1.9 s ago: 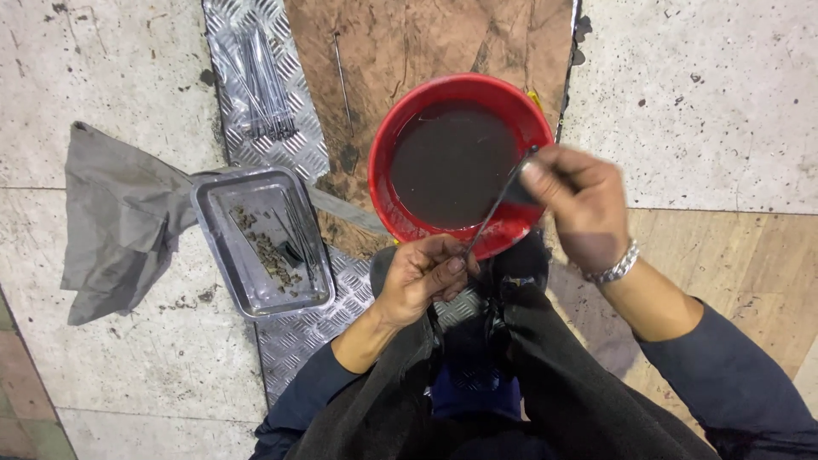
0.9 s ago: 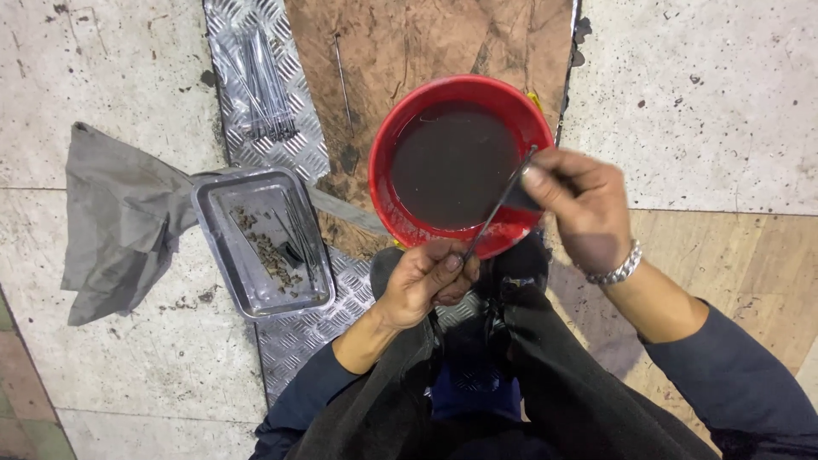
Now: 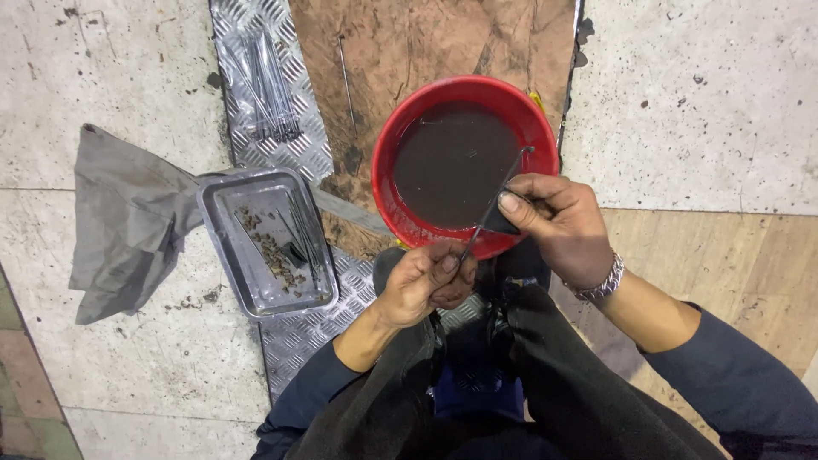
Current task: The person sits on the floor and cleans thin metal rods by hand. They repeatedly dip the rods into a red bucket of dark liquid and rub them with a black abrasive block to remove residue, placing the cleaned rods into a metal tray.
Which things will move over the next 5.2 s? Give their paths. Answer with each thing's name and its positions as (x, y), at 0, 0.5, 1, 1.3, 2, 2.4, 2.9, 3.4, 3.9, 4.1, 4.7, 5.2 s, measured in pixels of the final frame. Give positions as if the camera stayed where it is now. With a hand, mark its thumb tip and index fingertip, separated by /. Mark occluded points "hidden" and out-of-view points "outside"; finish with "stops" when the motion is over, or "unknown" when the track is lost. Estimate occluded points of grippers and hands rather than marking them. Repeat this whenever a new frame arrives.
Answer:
black abrasive pad: (500, 218) (497, 222) (490, 228) (496, 222) (491, 223) (509, 202) (521, 191) (521, 189) (486, 238) (479, 237) stops
thin metal rod with hooked end: (493, 203) (494, 205) (492, 202) (491, 203) (493, 204) (496, 202) (499, 205) (498, 205) (484, 198) (461, 202) (411, 180) (435, 191)
left hand: (455, 256)/(469, 277) (454, 263)/(462, 265) (455, 265)/(457, 261) (461, 266)/(460, 261) (465, 267)/(460, 258) (467, 268)/(456, 253) (460, 258)/(465, 255) (455, 258)/(473, 267) (458, 242)/(477, 226) (465, 200)/(470, 185) (389, 149)/(400, 148) (414, 166)/(424, 146)
right hand: (497, 194)/(498, 194) (492, 202)/(496, 200) (489, 211)/(492, 216) (501, 190)/(502, 196) (491, 204)/(496, 208) (510, 186)/(509, 185) (517, 165)/(517, 171) (528, 165)/(526, 172) (480, 226)/(480, 232) (463, 234)/(466, 243) (453, 250)/(457, 256) (455, 244)/(459, 252)

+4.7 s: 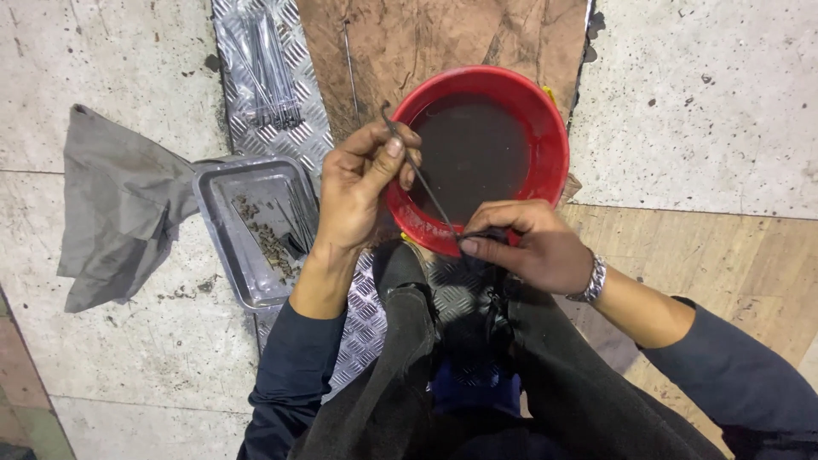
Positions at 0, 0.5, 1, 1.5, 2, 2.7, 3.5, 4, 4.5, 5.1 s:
black abrasive pad: (483, 238) (487, 237) (478, 247) (503, 205) (518, 192) (527, 179) (526, 181) (509, 204) (478, 240) (512, 213)
thin metal rod with hooked end: (419, 174) (444, 185) (431, 186) (497, 178) (507, 187) (508, 192) (508, 188) (505, 182) (399, 199) hidden
left hand: (398, 141)/(409, 140) (424, 159)/(433, 138) (431, 175)/(408, 123) (493, 256)/(490, 251) (490, 262)/(489, 269) (491, 257)/(490, 262) (476, 248)/(495, 254) (453, 234)/(491, 247) (342, 161)/(345, 169) (345, 183)/(335, 175)
right hand: (460, 246)/(464, 252) (463, 239)/(466, 248) (456, 252)/(460, 256) (497, 188)/(499, 196) (518, 165)/(514, 169) (528, 153)/(523, 158) (529, 160)/(523, 164) (509, 185)/(506, 190) (459, 243)/(455, 240) (507, 203)/(509, 201)

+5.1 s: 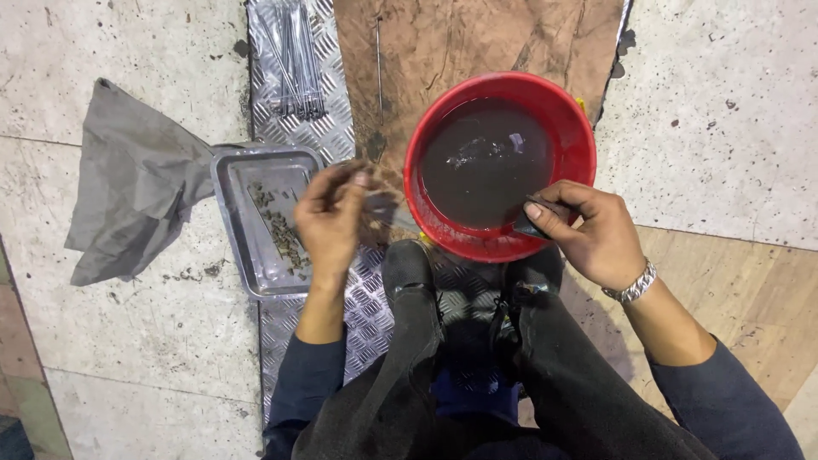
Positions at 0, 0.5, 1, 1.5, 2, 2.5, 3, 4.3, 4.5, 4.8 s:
black abrasive pad: (533, 221) (524, 212) (518, 214) (535, 193) (539, 198) (573, 167) (499, 217) (502, 229) (509, 222) (502, 228)
thin metal rod with hooked end: hidden hidden hidden (475, 184) (486, 186) (500, 188) (506, 199) (511, 210) stops
left hand: (370, 177)/(360, 169) (308, 211)/(300, 209) (307, 207)/(302, 212) (461, 215)/(466, 188) (470, 171)/(471, 154) (457, 213)/(468, 197) (470, 223)/(470, 236) (462, 228)/(455, 260) (462, 228)/(472, 257) (464, 228)/(471, 257)
right hand: (529, 211)/(530, 209) (524, 211)/(527, 200) (518, 215)/(522, 198) (536, 190)/(546, 177) (539, 197)/(548, 185) (581, 149)/(566, 153) (503, 207)/(512, 202) (500, 229)/(513, 218) (514, 215)/(528, 203) (509, 226)/(512, 224)

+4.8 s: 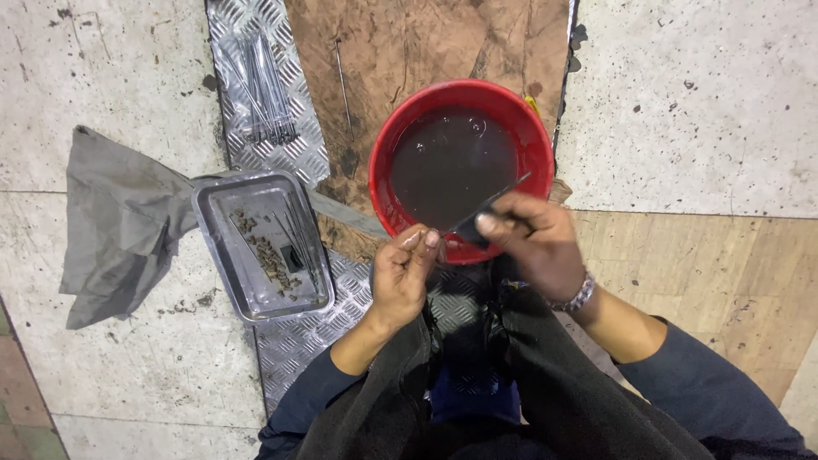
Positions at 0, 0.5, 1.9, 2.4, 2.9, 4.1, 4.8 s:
black abrasive pad: (474, 227) (489, 217) (497, 212) (489, 218) (497, 214) (488, 229) (474, 244)
left hand: (435, 231)/(446, 259) (441, 234)/(446, 252) (442, 236)/(448, 233) (441, 236)/(449, 239) (443, 239)/(450, 246) (444, 244)/(454, 263) (442, 249)/(448, 269)
right hand: (481, 225)/(483, 223) (497, 210)/(499, 212) (504, 200)/(500, 206) (495, 209)/(499, 210) (501, 210)/(506, 212) (495, 226)/(499, 227) (479, 236)/(482, 240)

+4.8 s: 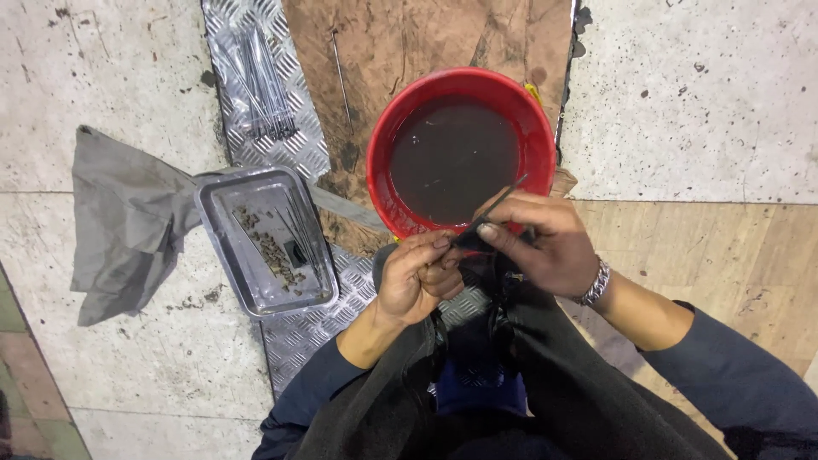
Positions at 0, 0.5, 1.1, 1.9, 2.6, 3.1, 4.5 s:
black abrasive pad: (472, 238) (478, 232) (490, 226) (501, 217) (474, 234) (505, 192) (466, 229)
thin metal rod with hooked end: (482, 216) (480, 219) (485, 225) (488, 231) (480, 219) (477, 203) (476, 208)
left hand: (441, 242)/(447, 262) (437, 245)/(432, 266) (448, 254)/(435, 273) (450, 261)/(437, 281) (440, 247)/(433, 268) (448, 232)/(456, 236) (439, 236)/(440, 248)
right hand: (477, 229)/(479, 233) (480, 223)/(482, 229) (501, 217)/(491, 218) (513, 209)/(503, 209) (480, 223)/(473, 224) (511, 177)/(511, 184) (472, 216)/(473, 221)

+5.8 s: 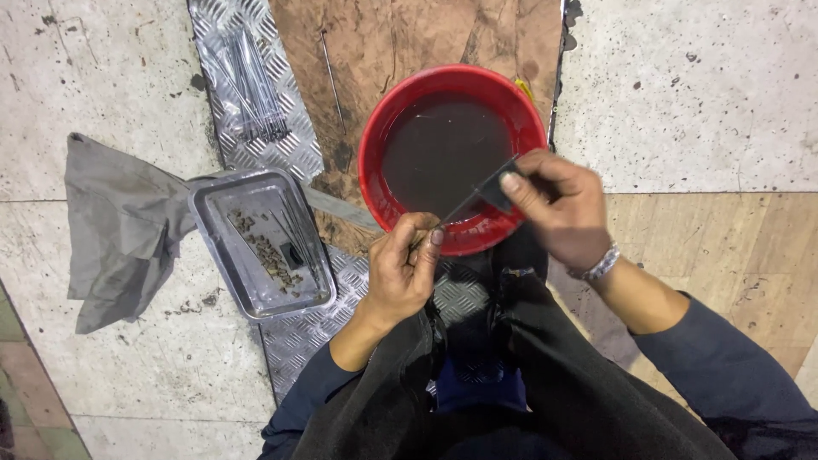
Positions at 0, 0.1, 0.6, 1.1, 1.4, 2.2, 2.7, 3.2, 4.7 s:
black abrasive pad: (496, 190) (464, 221) (462, 221) (477, 209) (472, 222) (467, 232) (504, 197) (537, 165) (466, 229)
thin metal rod with hooked end: (472, 197) (474, 198) (474, 199) (472, 200) (479, 202) (486, 210) (478, 209) (435, 189) (413, 140)
left hand: (436, 234)/(442, 229) (438, 235)/(444, 230) (436, 231)/(443, 227) (435, 235)/(441, 229) (445, 230)/(454, 232) (435, 234)/(444, 251) (431, 229)/(437, 248) (425, 210)/(425, 205) (440, 178)/(445, 162)
right hand: (504, 179)/(509, 184) (467, 213)/(473, 220) (469, 214)/(473, 217) (484, 202)/(486, 202) (478, 215)/(483, 220) (471, 222)/(474, 226) (508, 190)/(505, 186) (540, 159)/(543, 160) (466, 228)/(461, 222)

